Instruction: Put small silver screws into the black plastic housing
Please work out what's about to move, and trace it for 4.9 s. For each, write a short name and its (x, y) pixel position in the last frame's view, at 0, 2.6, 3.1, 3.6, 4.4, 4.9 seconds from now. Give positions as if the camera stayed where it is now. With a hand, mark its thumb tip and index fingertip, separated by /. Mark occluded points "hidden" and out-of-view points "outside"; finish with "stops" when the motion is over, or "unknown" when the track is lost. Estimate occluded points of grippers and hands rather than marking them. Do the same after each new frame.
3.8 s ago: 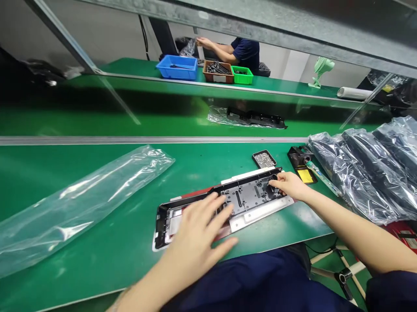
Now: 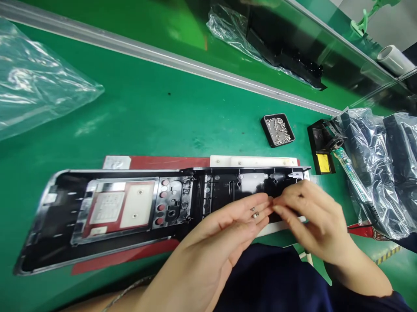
small silver screw: (255, 214) hidden hidden (241, 189) (239, 184) (240, 185)
right hand: (279, 201)/(276, 201) (242, 221)/(234, 220) (251, 217)/(242, 216) (247, 186)/(242, 190) (251, 196)/(244, 193) (273, 200)/(258, 194)

